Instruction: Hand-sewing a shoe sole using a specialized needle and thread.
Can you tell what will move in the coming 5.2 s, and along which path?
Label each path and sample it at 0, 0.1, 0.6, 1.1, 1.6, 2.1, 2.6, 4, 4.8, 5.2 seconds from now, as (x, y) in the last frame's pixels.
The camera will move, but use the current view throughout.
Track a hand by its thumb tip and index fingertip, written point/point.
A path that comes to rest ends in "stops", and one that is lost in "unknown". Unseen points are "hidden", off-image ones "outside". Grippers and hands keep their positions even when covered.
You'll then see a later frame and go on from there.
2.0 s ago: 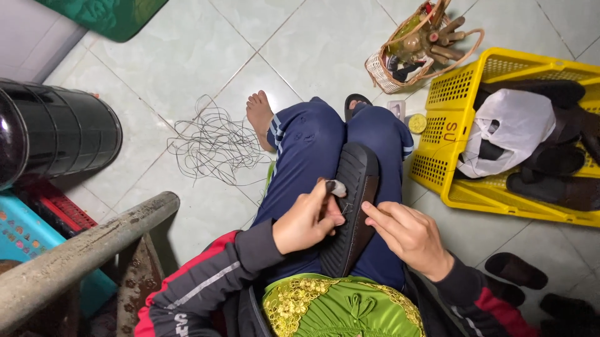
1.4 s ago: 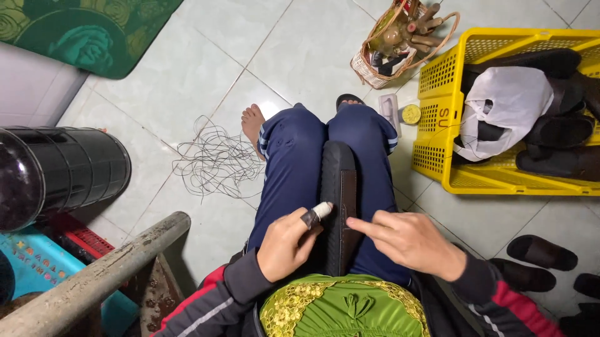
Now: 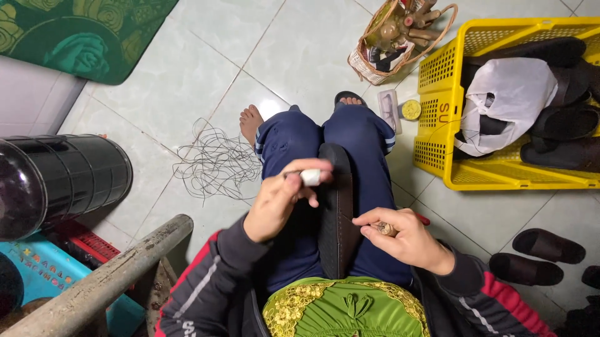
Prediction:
wooden-handled sewing awl: (382, 227) (381, 222) (369, 210) (373, 209) (356, 208) (351, 208) (405, 213) (377, 225) (383, 208) (370, 208)
black sewing thread: (341, 215) (341, 209) (297, 182) hidden hidden hidden (353, 201) hidden hidden hidden
left hand: (300, 175)/(329, 181) (312, 138)/(326, 165) (256, 142)/(251, 141) (337, 222)/(328, 170) (340, 222)/(329, 171) (320, 210)/(321, 205) (322, 210)/(321, 185) (321, 225)/(317, 230) (271, 129)/(267, 145) (335, 216)/(331, 171)
right hand: (365, 231)/(359, 225) (362, 224)/(356, 219) (369, 214)/(348, 197) (372, 213)/(346, 201) (351, 211)/(341, 197) (346, 213)/(342, 198) (413, 215)/(382, 196) (363, 224)/(354, 212) (373, 211)/(361, 191) (367, 212)/(347, 195)

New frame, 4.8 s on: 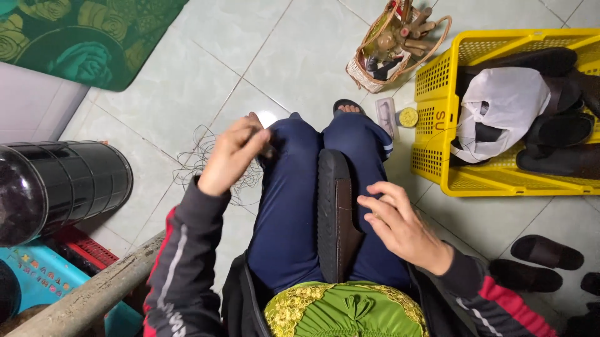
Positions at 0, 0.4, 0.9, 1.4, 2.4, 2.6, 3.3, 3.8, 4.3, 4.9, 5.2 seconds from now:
wooden-handled sewing awl: (380, 213) (367, 214) (369, 209) (350, 209) (398, 215) (394, 220) (369, 221) (375, 227) (372, 208) (364, 208) (362, 204)
black sewing thread: hidden hidden hidden hidden hidden hidden (344, 216) (341, 207) (338, 199) hidden hidden
left hand: (271, 136)/(266, 152) (333, 221)/(328, 177) (335, 221)/(328, 172) (333, 225)/(325, 173) (324, 210)/(324, 196) (320, 225)/(322, 203) (335, 234)/(329, 231) (323, 221)/(318, 225) (303, 106)/(325, 123) (329, 209)/(323, 173) (329, 213)/(320, 172)
right hand: (370, 217)/(358, 197) (364, 218)/(345, 201) (367, 215)/(345, 200) (344, 215)/(340, 202) (403, 215)/(371, 196) (398, 224)/(366, 208) (366, 221)/(354, 221) (358, 231)/(350, 211) (349, 206)/(344, 202) (362, 209)/(343, 193) (363, 207)/(343, 193)

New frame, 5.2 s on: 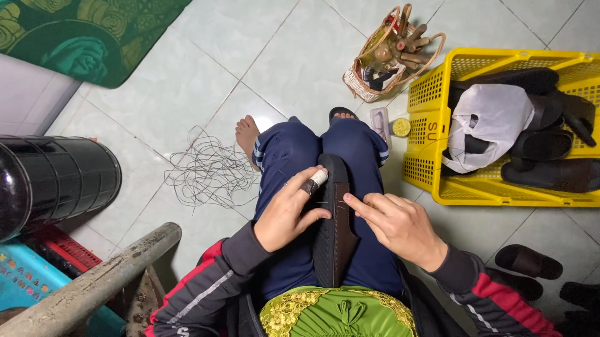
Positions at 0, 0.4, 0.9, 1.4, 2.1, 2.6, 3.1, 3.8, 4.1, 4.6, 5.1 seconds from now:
wooden-handled sewing awl: (364, 207) (357, 207) (353, 204) (369, 206) (372, 210) (418, 216) (378, 224) (372, 203) (364, 201) (367, 202) (353, 201)
black sewing thread: hidden hidden hidden hidden (346, 207) (345, 208) (344, 210) (297, 168) hidden hidden hidden
left hand: (332, 215)/(324, 174) (334, 212)/(328, 173) (324, 229)/(320, 222) (328, 205)/(326, 191) (348, 234)/(340, 227) (340, 221)/(334, 222) (317, 208)/(324, 216) (259, 125)/(255, 138) (323, 206)/(323, 172) (335, 213)/(331, 171) (327, 215)/(309, 208)
right hand: (364, 210)/(345, 195) (356, 211)/(341, 196) (348, 209)/(344, 195) (367, 206)/(348, 194) (370, 212)/(362, 204) (411, 211)/(401, 223) (361, 225)/(357, 219) (369, 207)/(351, 191) (364, 205)/(344, 192) (373, 208)/(348, 194) (348, 207)/(346, 194)

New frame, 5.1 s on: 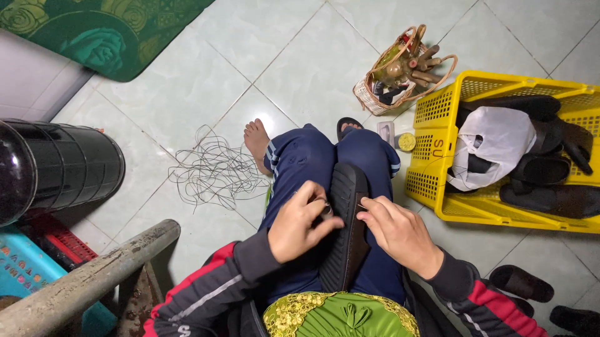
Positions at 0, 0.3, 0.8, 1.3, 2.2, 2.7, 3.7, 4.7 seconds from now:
wooden-handled sewing awl: (367, 210) (367, 211) (402, 215) (391, 229) (418, 221) (396, 234) (385, 208) (389, 210)
black sewing thread: hidden hidden hidden (362, 218) (366, 228) (369, 234) (348, 187) hidden
left hand: (343, 221)/(325, 214) (334, 206)/(338, 201) (334, 206)/(333, 191) (341, 235)/(332, 211) (354, 227)/(350, 220) (355, 231)/(351, 222) (328, 109)/(349, 127) (357, 217)/(354, 169)
right hand: (361, 216)/(360, 202) (359, 215)/(358, 198) (404, 218)/(387, 212) (383, 234)/(384, 218) (412, 218)/(406, 203) (389, 231)/(382, 226) (361, 206)/(359, 203) (381, 213)/(364, 194)

